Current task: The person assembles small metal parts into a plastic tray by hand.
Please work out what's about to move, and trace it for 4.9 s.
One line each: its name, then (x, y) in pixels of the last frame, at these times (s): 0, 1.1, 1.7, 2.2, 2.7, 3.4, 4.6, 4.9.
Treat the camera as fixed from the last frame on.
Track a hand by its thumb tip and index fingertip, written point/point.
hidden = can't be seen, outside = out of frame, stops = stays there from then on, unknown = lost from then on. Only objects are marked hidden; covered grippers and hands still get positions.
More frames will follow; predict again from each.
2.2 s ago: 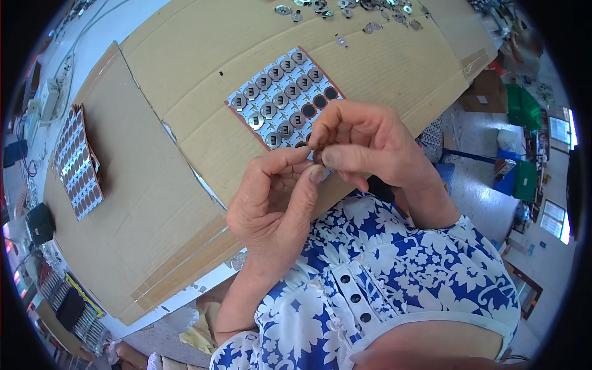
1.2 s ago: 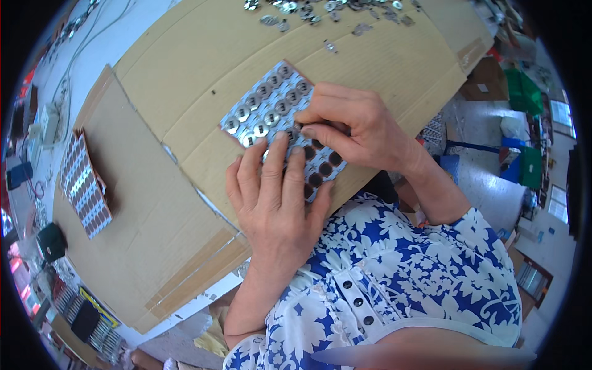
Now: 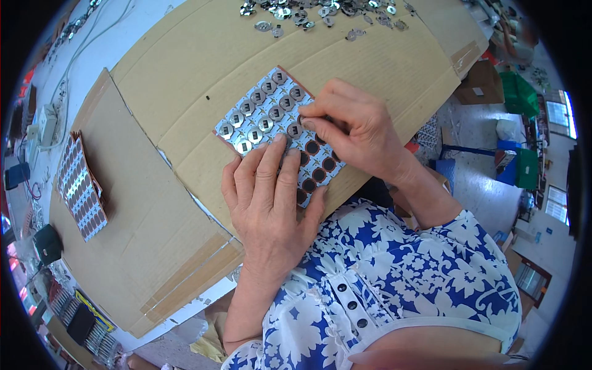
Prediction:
small round metal disc: hidden (314, 113) (313, 115) (313, 113) (313, 111) hidden hidden (268, 129)
small round metal disc: hidden hidden hidden hidden hidden hidden (347, 94) (292, 167)
left hand: (314, 188)/(293, 156) (310, 192)/(293, 157) (311, 192)/(293, 156) (312, 193)/(293, 156) (312, 191)/(294, 155) (312, 193)/(293, 154) (294, 189)/(278, 159) (268, 188)/(265, 159)
right hand: (312, 123)/(310, 114) (323, 112)/(318, 107) (321, 115)/(317, 110) (313, 113)/(308, 105) (318, 117)/(315, 109) (321, 115)/(316, 106) (347, 101)/(339, 91) (304, 163)/(296, 157)

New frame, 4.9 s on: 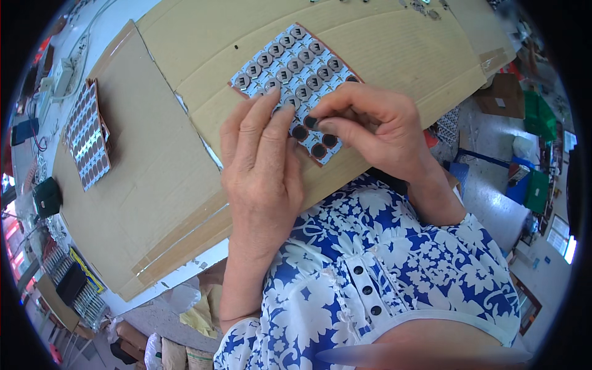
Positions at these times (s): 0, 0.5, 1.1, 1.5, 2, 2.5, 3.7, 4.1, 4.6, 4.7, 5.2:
light blue tray with round slots: (296, 91) (297, 94) (288, 101) (269, 108) (267, 113) (270, 114) (265, 114) (269, 117) stops
small round metal disc: (314, 123) (292, 130) hidden hidden hidden hidden hidden (273, 164) stops
handful of metal discs: hidden hidden hidden outside (407, 27) (398, 24) stops
small round metal disc: hidden hidden hidden hidden hidden hidden (306, 144) (301, 152) (280, 150) stops
left hand: (285, 144)/(287, 110) (277, 139)/(274, 109) (273, 137)/(258, 119) (257, 134)/(238, 130) (254, 133)/(236, 141) (258, 133)/(239, 141) (273, 151)/(273, 133) (290, 173)/(268, 154) (294, 175)/(261, 127) unknown
right hand: (326, 120)/(319, 112) (304, 139)/(299, 128) (321, 10)/outside (309, 15)/outside (386, 27)/(387, 18) (367, 56)/(358, 41) (324, 126)/(316, 131) (307, 147)/(300, 134) (293, 145)/(294, 139) (294, 142)/(296, 138) (357, 96)/(355, 81)

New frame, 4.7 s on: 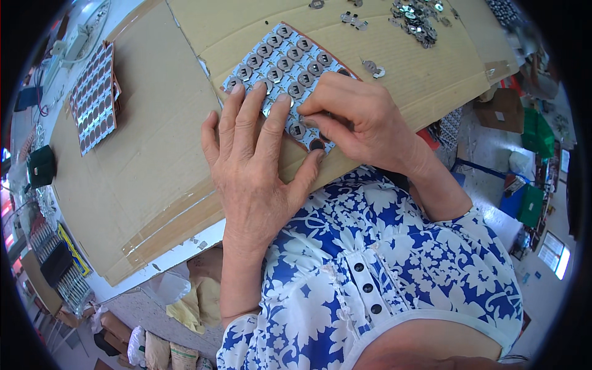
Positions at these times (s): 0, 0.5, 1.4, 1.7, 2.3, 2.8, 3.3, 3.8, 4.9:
small round metal disc: hidden (374, 72) (393, 173) (393, 173) hidden hidden hidden hidden hidden
small round metal disc: (369, 67) (369, 67) (363, 40) (361, 42) (348, 42) (312, 94) (309, 113) (313, 115) (315, 112)
right hand: (313, 119)/(315, 114) (375, 83)/(375, 69) (370, 45)/(360, 33) (364, 42)/(355, 34) (359, 45)/(351, 35) (318, 99)/(313, 88) (322, 112)/(319, 104) (326, 118)/(322, 109) (344, 132)/(338, 120)

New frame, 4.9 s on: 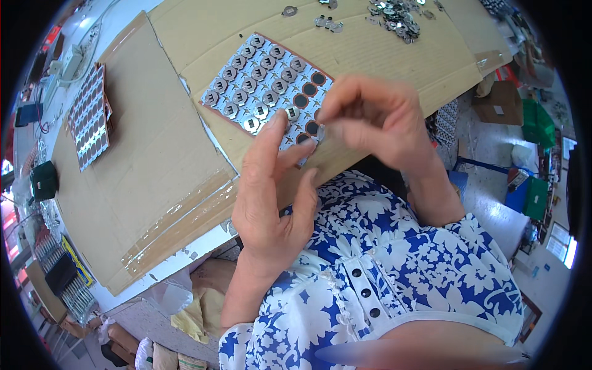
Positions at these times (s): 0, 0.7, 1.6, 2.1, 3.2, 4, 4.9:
small round metal disc: (324, 129) (304, 103) (312, 79) stops
small round metal disc: hidden hidden (337, 33) (310, 93) (320, 70) stops
small round metal disc: hidden hidden hidden (342, 48) (341, 49) (321, 82) (329, 61)
small round metal disc: hidden hidden hidden hidden (293, 10) (293, 10) (303, 22)
left hand: (304, 173)/(279, 121) (309, 161)/(298, 132) unknown
right hand: (325, 131)/(317, 120) (317, 104)/(312, 96) (343, 40)/(344, 30) (322, 94)/(314, 86) (344, 49)/(343, 38) (330, 86)/(325, 80) (311, 26)/(302, 12)

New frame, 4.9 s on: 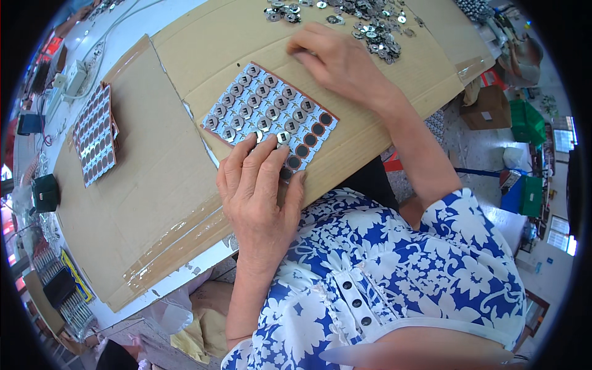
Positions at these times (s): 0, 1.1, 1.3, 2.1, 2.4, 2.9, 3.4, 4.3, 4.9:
light blue tray with round slots: (268, 123) (276, 111) (271, 113) stops
small round metal disc: (290, 51) (328, 117) (327, 113) (296, 150) (296, 154) (295, 152) (291, 156) (284, 163) (284, 163)
left hand: (293, 178)/(284, 152) (261, 143)/(263, 115) (261, 144)/(264, 115) (270, 147)/(264, 115) (271, 147)/(265, 116) (270, 146)/(264, 115) (272, 148)/(262, 118) (274, 149)/(261, 116) (273, 149)/(268, 117)
right hand: (298, 54)/(289, 41) (346, 106)/(325, 105) (344, 106)/(326, 105) (311, 148)/(306, 142) (307, 151)/(300, 146) (305, 151)/(301, 147) (302, 151)/(301, 141) (307, 143)/(299, 137) (309, 152)/(310, 144)

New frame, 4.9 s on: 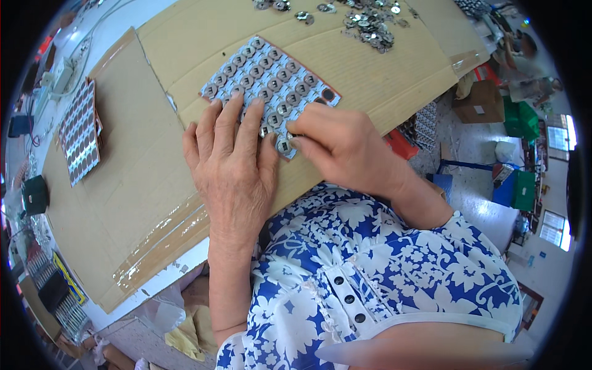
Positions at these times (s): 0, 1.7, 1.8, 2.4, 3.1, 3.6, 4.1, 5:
small round metal disc: (292, 135) (283, 142) stops
small round metal disc: hidden (331, 104) (328, 107) (298, 130) (290, 131) stops
small round metal disc: hidden (321, 77) (321, 77) (321, 77) (321, 77) (321, 77) (323, 77) (301, 122)
left hand: (262, 139)/(257, 105) (252, 143)/(241, 115) (253, 141)/(242, 114) (274, 149)/(246, 112) (274, 151)/(245, 112) (281, 156)/(247, 113) (284, 152)/(248, 109) (285, 153)/(261, 107)
right hand: (299, 142)/(300, 133) (333, 101)/(318, 88) (332, 105)/(317, 94) (308, 125)/(294, 113) (298, 132)/(283, 115) (305, 128)/(303, 123) (330, 85)/(331, 81) (310, 127)/(309, 120)

